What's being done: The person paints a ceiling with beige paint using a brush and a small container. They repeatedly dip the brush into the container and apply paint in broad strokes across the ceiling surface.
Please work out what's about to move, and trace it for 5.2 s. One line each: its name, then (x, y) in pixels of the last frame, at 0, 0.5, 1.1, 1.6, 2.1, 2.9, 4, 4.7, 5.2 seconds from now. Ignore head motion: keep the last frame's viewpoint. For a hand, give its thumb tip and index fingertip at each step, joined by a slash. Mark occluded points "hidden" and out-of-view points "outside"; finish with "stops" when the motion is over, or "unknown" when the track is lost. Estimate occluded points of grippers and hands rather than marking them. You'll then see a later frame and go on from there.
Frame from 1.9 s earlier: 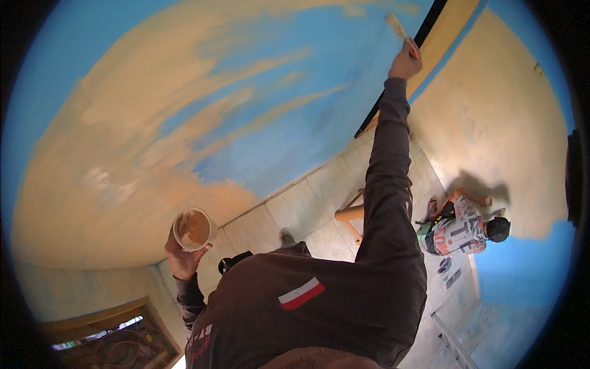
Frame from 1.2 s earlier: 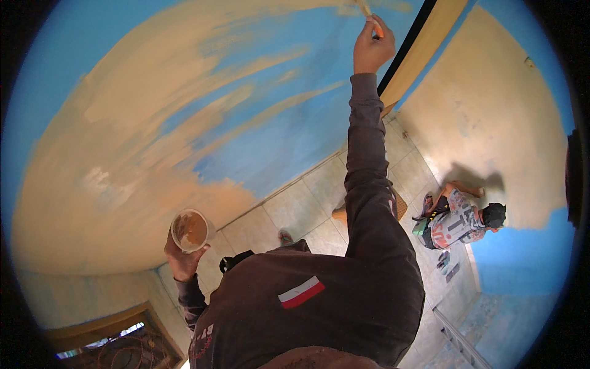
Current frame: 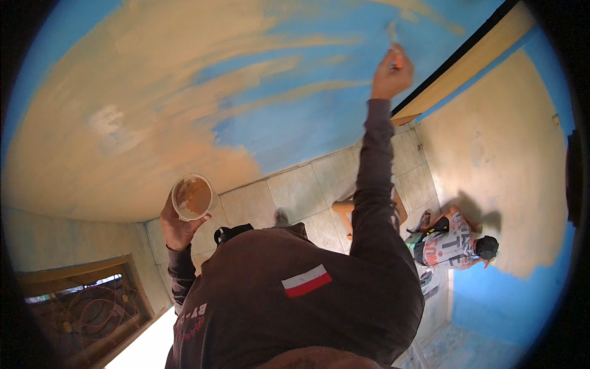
paintbrush with orange handle: (395, 44) (306, 42) (406, 49) (289, 62) (407, 44) (269, 98) (288, 108) (354, 85) (315, 90)
clear plastic paint cup: (193, 197) (198, 201) (198, 205) (199, 207) (201, 208) hidden (197, 206) (203, 210) (201, 213)
left hand: (211, 216)/(183, 184) (218, 220)/(188, 187) (217, 222)/(189, 192) (218, 225)/(189, 193) (222, 225)/(189, 194) unknown
right hand: (390, 52)/(395, 46) (318, 50)/(320, 42) (405, 59)/(410, 54) (293, 70)/(298, 61) (422, 55)/(421, 51) (272, 108)/(272, 100) (291, 121)/(292, 112) (356, 92)/(359, 90) (329, 97)/(329, 94)

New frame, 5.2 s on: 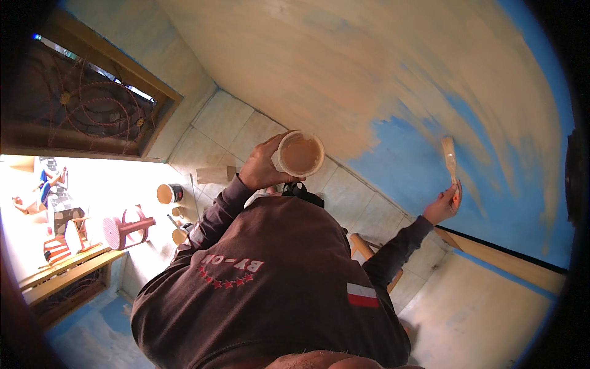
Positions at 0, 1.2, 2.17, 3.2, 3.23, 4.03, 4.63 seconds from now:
paintbrush with orange handle: (453, 169) (338, 159) (411, 178) (510, 184) (513, 186) (529, 212) (516, 211)
clear plastic paint cup: (301, 155) (323, 160) (368, 153) (435, 98) (436, 97) (438, 114) (411, 118)
left hand: (300, 179)/(297, 133) (321, 183)/(329, 140) (363, 182)/(368, 126) (435, 135)/(427, 83) (435, 134)/(427, 82) (437, 151)/(428, 92) (407, 155)/(405, 94)
right hand: (455, 186)/(455, 182) (331, 161)/(336, 156) (433, 190)/(428, 188) (510, 207)/(513, 202) (513, 210)/(515, 205) (528, 234)/(528, 227) (514, 242)/(516, 231)

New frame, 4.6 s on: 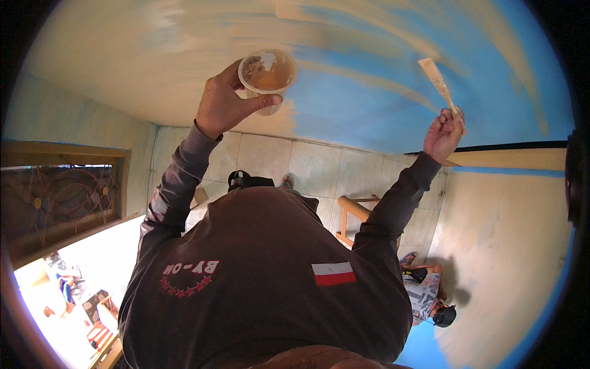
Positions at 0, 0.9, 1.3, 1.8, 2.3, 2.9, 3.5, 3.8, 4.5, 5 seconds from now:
paintbrush with orange handle: (442, 89) (354, 49) (415, 72) (440, 95) (303, 35) (418, 65) (458, 105) (392, 58) (454, 65) (473, 74)
clear plastic paint cup: (267, 74) (247, 84) (250, 88) (259, 89) (246, 90) (240, 91) (250, 94) (249, 95) (245, 92) (250, 95)
left hand: (276, 99)/(257, 60) (255, 109)/(238, 71) (258, 113)/(243, 73) (266, 116)/(250, 71) (254, 117)/(237, 75) (250, 117)/(234, 77) (257, 123)/(243, 78) (257, 123)/(244, 78) (253, 120)/(239, 75) (257, 124)/(243, 78)
right hand: (458, 116)/(455, 107) (368, 64)/(367, 54) (427, 88)/(427, 79) (448, 114)/(449, 107) (319, 47)/(319, 38) (428, 82)/(430, 74) (460, 123)/(463, 116) (405, 77)/(407, 69) (463, 85)/(464, 79) (473, 99)/(478, 91)

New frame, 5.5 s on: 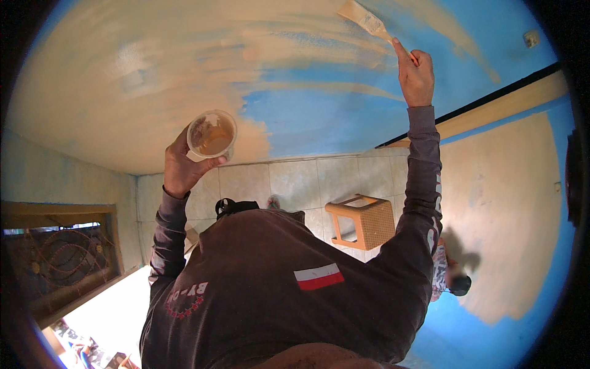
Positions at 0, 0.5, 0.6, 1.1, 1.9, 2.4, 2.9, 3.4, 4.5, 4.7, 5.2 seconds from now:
paintbrush with orange handle: (383, 34) (403, 47) (412, 55) (320, 74) (371, 66) (351, 66) (359, 56) (347, 77) (402, 100) (378, 90) (405, 95)
clear plastic paint cup: (212, 135) (212, 136) (214, 137) (217, 139) (202, 139) (211, 138) (207, 137) (207, 139) (200, 147) (205, 148) (211, 145)
left hand: (225, 159)/(203, 120) (226, 162)/(204, 121) (226, 162)/(205, 121) (229, 163)/(206, 122) (216, 162)/(193, 125) (224, 162)/(202, 122) (221, 160)/(198, 123) (219, 162)/(197, 124) (213, 170)/(193, 131) (216, 172)/(199, 132) (222, 170)/(204, 126)
right hand: (401, 59)/(392, 41) (418, 71)/(415, 56) (425, 78)/(425, 64) (336, 90)/(340, 79) (383, 82)/(385, 73) (362, 84)/(366, 72) (369, 68)/(371, 58) (357, 94)/(360, 83) (407, 114)/(411, 109) (389, 106)/(392, 98) (409, 111)/(413, 107)

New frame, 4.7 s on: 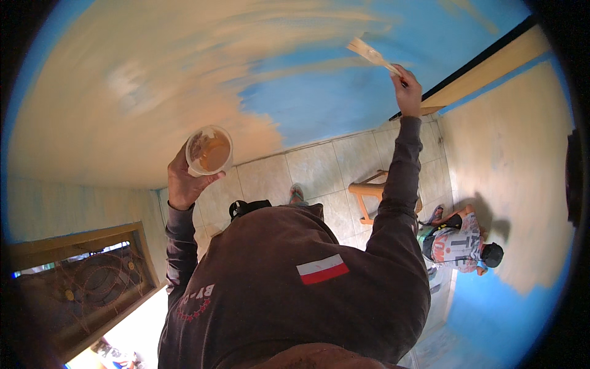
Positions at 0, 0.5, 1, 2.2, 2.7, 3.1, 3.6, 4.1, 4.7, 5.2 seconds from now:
paintbrush with orange handle: (379, 60) (409, 61) (457, 45) (369, 1) (429, 25) (386, 122) (353, 156) (368, 7) (293, 59) (313, 140)
clear plastic paint cup: (209, 150) (214, 145) (215, 146) (211, 151) (211, 151) (211, 154) (218, 159) (214, 164) (213, 162) (214, 167)
left hand: (225, 173)/(201, 135) (230, 169)/(205, 128) (229, 170)/(208, 130) (226, 175)/(203, 135) (225, 174)/(202, 136) (227, 176)/(203, 139) (227, 180)/(214, 148) (227, 182)/(208, 152) (227, 179)/(206, 151) (229, 182)/(206, 158)
right hand: (394, 74)/(395, 65) (417, 77)/(420, 73) (449, 51)/(453, 49) (388, 13)/(382, 7) (442, 40)/(439, 39) (385, 131)/(381, 130) (354, 157)/(349, 166) (361, 21)/(374, 6) (296, 77)/(301, 62) (315, 137)/(318, 139)

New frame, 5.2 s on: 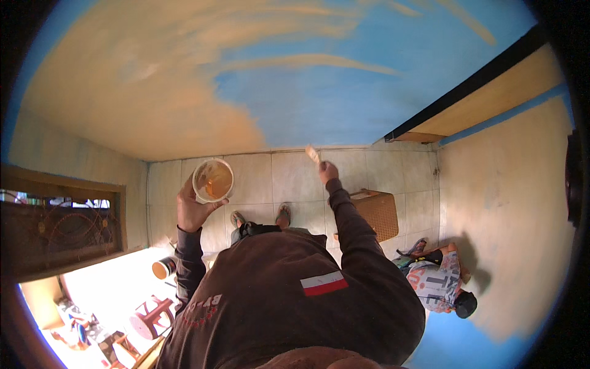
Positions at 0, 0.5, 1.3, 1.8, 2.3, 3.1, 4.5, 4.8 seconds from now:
paintbrush with orange handle: (316, 160) (322, 49) (342, 59) (310, 54) (381, 73) (362, 62) (377, 74) (342, 69)
clear plastic paint cup: (213, 181) (215, 176) (212, 177) (208, 178) (205, 180) (199, 178) stops
left hand: (227, 201)/(206, 169) (228, 198)/(206, 164) (227, 196)/(201, 168) (225, 194)/(197, 170) (220, 192)/(195, 172) (215, 196)/(191, 166) (215, 193)/(191, 162) (214, 194)/(194, 160)
right hand: (319, 158)/(321, 159) (329, 57)/(333, 56) (334, 66)/(335, 67) (318, 62)/(318, 60) (379, 81)/(380, 80) (366, 73)/(367, 69) (374, 85)/(375, 81) (332, 81)/(337, 76)

